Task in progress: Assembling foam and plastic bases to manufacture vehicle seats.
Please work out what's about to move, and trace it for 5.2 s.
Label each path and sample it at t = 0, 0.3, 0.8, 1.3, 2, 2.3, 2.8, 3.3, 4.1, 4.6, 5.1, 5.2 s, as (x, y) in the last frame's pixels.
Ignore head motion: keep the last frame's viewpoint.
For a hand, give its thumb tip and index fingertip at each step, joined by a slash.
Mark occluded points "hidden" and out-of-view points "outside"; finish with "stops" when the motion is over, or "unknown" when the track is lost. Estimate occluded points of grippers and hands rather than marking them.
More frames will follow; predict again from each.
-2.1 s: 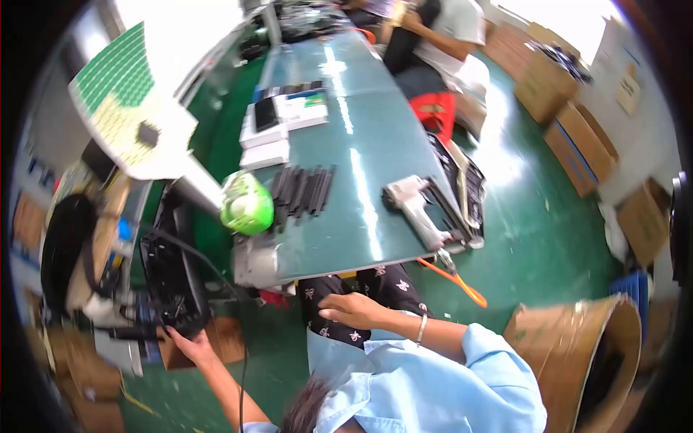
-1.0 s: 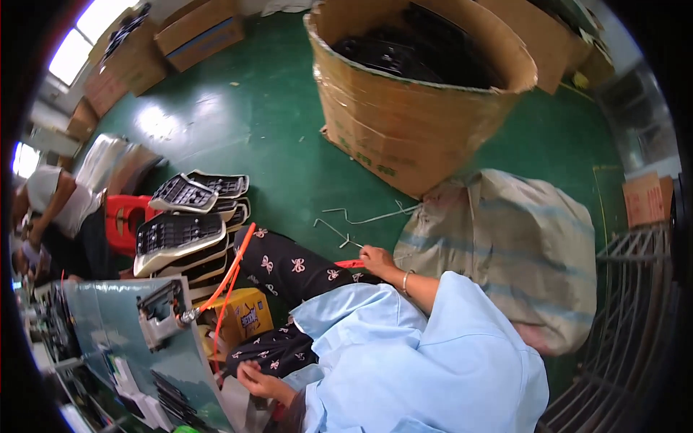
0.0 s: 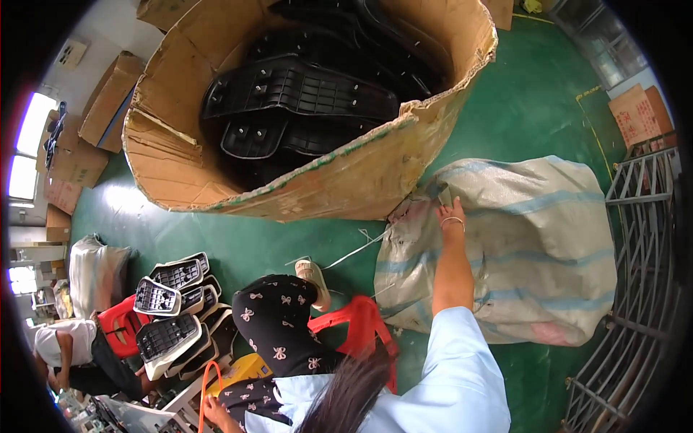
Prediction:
striped woven sack: (498, 249) (500, 247) (502, 286) (352, 429) (391, 360) (373, 379) outside stops
large round cardboard bin: (309, 108) (309, 108) (309, 108) (309, 108) (309, 108) (309, 108) (309, 108) (271, 94) (142, 309) (128, 361) stops
cream foam seat pad: hidden hidden hidden (378, 410) (378, 410) (386, 399) (231, 423) (194, 356) (180, 402) (168, 414) (159, 429) outside
black plastic seat base: (298, 90) (298, 90) (298, 90) (298, 90) (298, 90) (298, 90) (298, 90) (298, 90) (298, 90) (278, 176) (54, 184) (62, 273)
left hand: (207, 393)/(209, 395) (207, 389)/(209, 389) (234, 365)/(238, 363) (335, 389)/(333, 379) (302, 296)/(299, 289) (305, 315)/(274, 291) (301, 382)/(272, 336) (197, 372)/(203, 350) (180, 413)/(181, 389) (184, 413)/(186, 389) (162, 432)/(155, 409) outside/(156, 413)
right hand: (459, 195)/(455, 199) (493, 196)/(489, 197) (516, 278)/(518, 288) outside/(258, 430) (401, 387)/(387, 381) (402, 363)/(387, 357) (223, 413)/(188, 385) (223, 205)/(238, 170) (299, 400)/(312, 379) (257, 206)/(241, 193) unknown

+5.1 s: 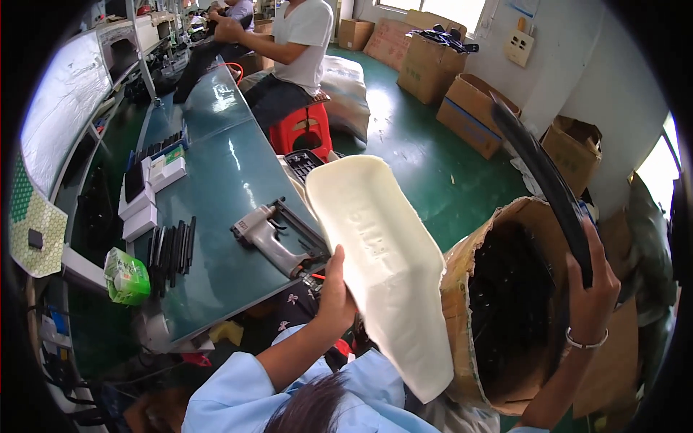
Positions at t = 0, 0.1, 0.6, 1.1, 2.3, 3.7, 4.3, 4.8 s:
cream foam seat pad: (384, 271) (372, 271) (370, 208) (295, 238) (426, 216) (386, 205) (298, 224) (301, 206)
black plastic seat base: (552, 195) (506, 187) (322, 231) (336, 202) (377, 235) (355, 212) (305, 203) (314, 199)
left hand: (339, 248)/(359, 241) (328, 247)/(351, 239) (289, 240)/(312, 230) (297, 236)/(323, 227) (327, 202)/(359, 202) (236, 266)/(229, 258) (223, 319)/(217, 309) (213, 263)/(212, 259)
right hand: (572, 258)/(581, 221) (522, 243)/(529, 193) (312, 269)/(306, 238) (340, 267)/(333, 235) (402, 322)/(410, 295) (376, 241)/(384, 227) (321, 218)/(328, 211) (379, 300)/(383, 296)

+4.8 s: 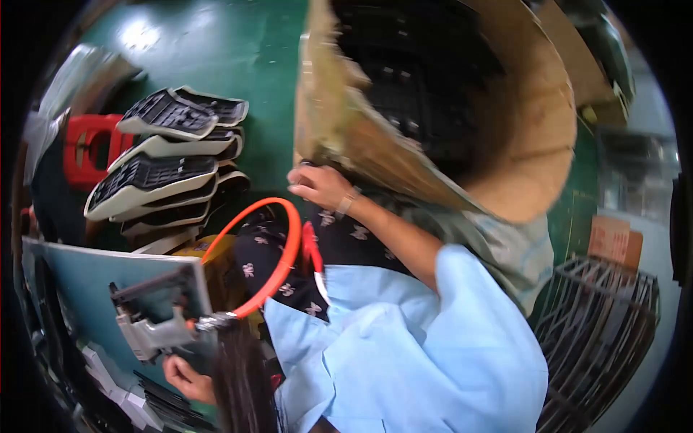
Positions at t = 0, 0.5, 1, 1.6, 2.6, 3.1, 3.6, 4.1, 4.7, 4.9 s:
cream foam seat pad: hidden hidden (421, 244) (435, 253) (345, 221) (348, 214) (353, 220) (307, 286) (200, 293) (186, 278)
black plastic seat base: hidden hidden hidden hidden (504, 6) (439, 2) (515, 9) (346, 342) outside outside
left hand: (178, 364)/(174, 360) (216, 363)/(197, 349) (247, 347)/(242, 332) (266, 340)/(265, 328) (331, 262)/(319, 233) (307, 251)/(311, 223) (297, 262)/(312, 225) (261, 319)/(275, 266) (229, 380)/(205, 338) (166, 414)/(154, 371)
right hand: (292, 189)/(291, 178) (407, 269)/(410, 258) (468, 271)/(471, 256) (465, 262)/(469, 244) (397, 84)/(386, 84) (465, 32)/(485, 19) (547, 54)/(533, 15) (411, 326)/(402, 322) (361, 381)/(331, 365) (390, 390)/(363, 350)

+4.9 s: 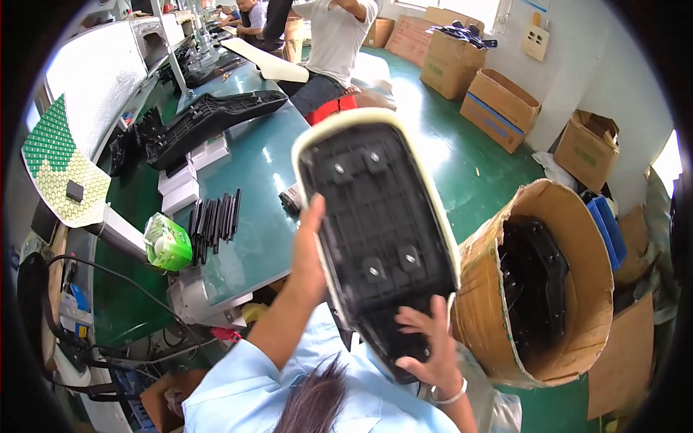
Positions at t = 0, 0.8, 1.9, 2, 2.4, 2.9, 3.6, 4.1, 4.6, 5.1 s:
striped woven sack: (487, 401) (487, 401) (487, 401) (487, 401) (487, 401) (487, 401) outside outside outside outside
cream foam seat pad: (433, 206) (436, 150) (331, 179) (327, 178) (320, 194) (329, 192) (344, 209) stops
black plastic seat base: (379, 238) (400, 144) (335, 181) (334, 184) (326, 196) hidden hidden hidden hidden hidden
cream foam seat pad: hidden hidden hidden hidden hidden hidden hidden (487, 391) (456, 406) (531, 397)
left hand: (320, 199)/(349, 196) (358, 108)/(357, 109) (338, 119)/(332, 128) (336, 120)/(332, 130) (335, 120)/(331, 131) (334, 119)/(332, 125) (493, 250)/(488, 251) (456, 384)/(465, 377) (446, 371)/(447, 365) (437, 339)/(430, 339)
right hand: (390, 362)/(430, 301) (443, 228)/(453, 214) (351, 217)/(356, 202) (353, 217)/(357, 203) (344, 231)/(352, 225) (360, 244)/(363, 237) (415, 403)/(418, 402) (462, 424)/(462, 424) outside outside/(581, 432)

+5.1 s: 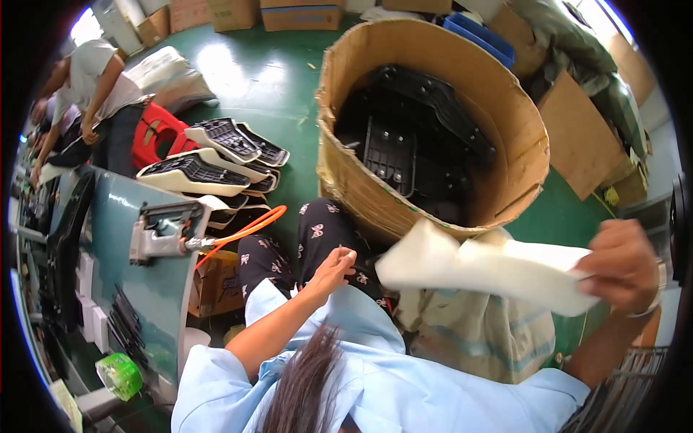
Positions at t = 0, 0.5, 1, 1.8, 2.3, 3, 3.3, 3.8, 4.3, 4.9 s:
cream foam seat pad: (487, 268) (368, 268) (294, 251) (273, 173) (285, 200) (244, 257) (245, 221) (243, 210) (139, 204) (162, 217)
black plastic seat base: (439, 105) hidden hidden (412, 103) (463, 93) (319, 198) (289, 178) (176, 152) (213, 150) (209, 178)
left hand: (351, 254)/(351, 255) (235, 181)/(272, 161) (294, 222)/(284, 213) (287, 226)/(283, 236) (285, 224)/(298, 223) (249, 242)/(241, 224) (207, 188)/(212, 181) (178, 171)/(183, 157) (204, 192)/(186, 180) (195, 208)/(196, 189)
right hand: (583, 301)/(589, 283) (501, 418)/(528, 388) (369, 348)/(360, 342) (424, 126)/(434, 114) (500, 56)/(478, 61) (361, 192)/(366, 193) (260, 107)/(271, 119) (239, 206)/(261, 198) (234, 207)/(245, 206) (262, 253)/(262, 188)

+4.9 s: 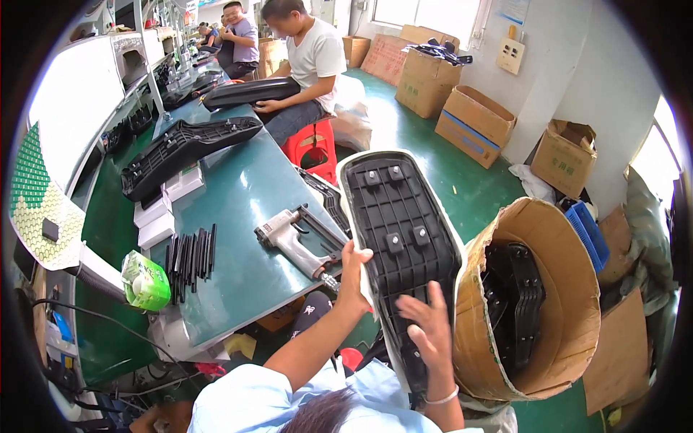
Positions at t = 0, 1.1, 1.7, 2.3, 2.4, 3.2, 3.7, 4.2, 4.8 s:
striped woven sack: (482, 430) (482, 430) (482, 430) (482, 430) (482, 430) outside outside outside outside
cream foam seat pad: (357, 244) (364, 192) (339, 203) (337, 213) stops
black plastic seat base: (403, 249) (384, 185) (356, 205) (349, 204) stops
cream foam seat pad: hidden hidden hidden hidden hidden hidden (408, 415) (443, 424) (449, 383)
left hand: (368, 254)/(368, 238) (274, 271)/(267, 260) (271, 290)/(262, 287) (274, 275)/(266, 266) (271, 268)/(266, 260) (425, 391)/(428, 388) (414, 399)/(418, 389) (421, 398)/(425, 388) (415, 432)/(424, 376)
right hand: (408, 328)/(433, 286) (396, 203)/(398, 196) (358, 219)/(364, 215) (383, 248)/(386, 247) (402, 290)/(403, 290) (402, 400)/(419, 393) (410, 409)/(417, 392) outside (458, 341)/(452, 343)

